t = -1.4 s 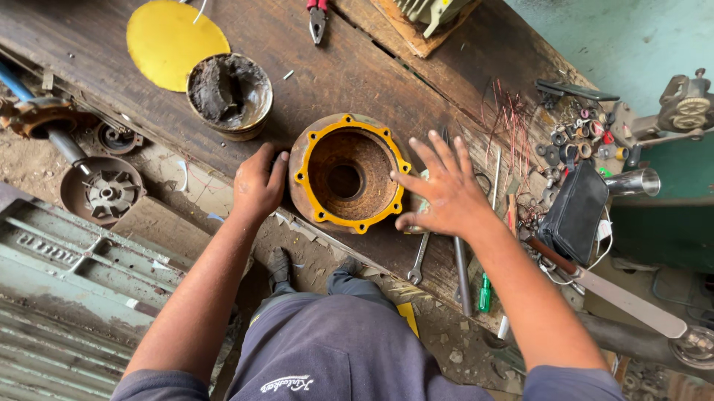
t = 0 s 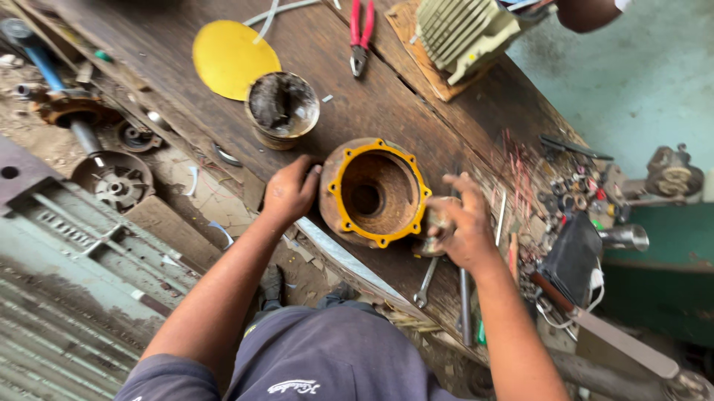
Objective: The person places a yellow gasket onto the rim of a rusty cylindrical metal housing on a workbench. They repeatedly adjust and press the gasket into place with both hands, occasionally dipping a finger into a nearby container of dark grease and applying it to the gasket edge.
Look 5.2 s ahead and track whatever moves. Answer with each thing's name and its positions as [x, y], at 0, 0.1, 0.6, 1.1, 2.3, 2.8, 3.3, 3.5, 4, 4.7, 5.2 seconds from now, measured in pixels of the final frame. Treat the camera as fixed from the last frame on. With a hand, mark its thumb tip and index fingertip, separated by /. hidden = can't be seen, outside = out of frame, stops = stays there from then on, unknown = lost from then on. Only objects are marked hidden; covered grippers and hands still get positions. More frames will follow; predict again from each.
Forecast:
left hand: [323, 162]/[322, 156] [324, 161]/[323, 155] [321, 155]/[302, 133] [325, 156]/[307, 133] [319, 168]/[315, 165] stops
right hand: [422, 226]/[426, 198] [407, 205]/[417, 161] [280, 163]/[289, 109] [332, 139]/[309, 119] [418, 235]/[418, 195] [429, 228]/[425, 192] [425, 237]/[425, 201] [422, 237]/[428, 201] [419, 234]/[426, 195] [421, 234]/[426, 195] [415, 239]/[423, 198]

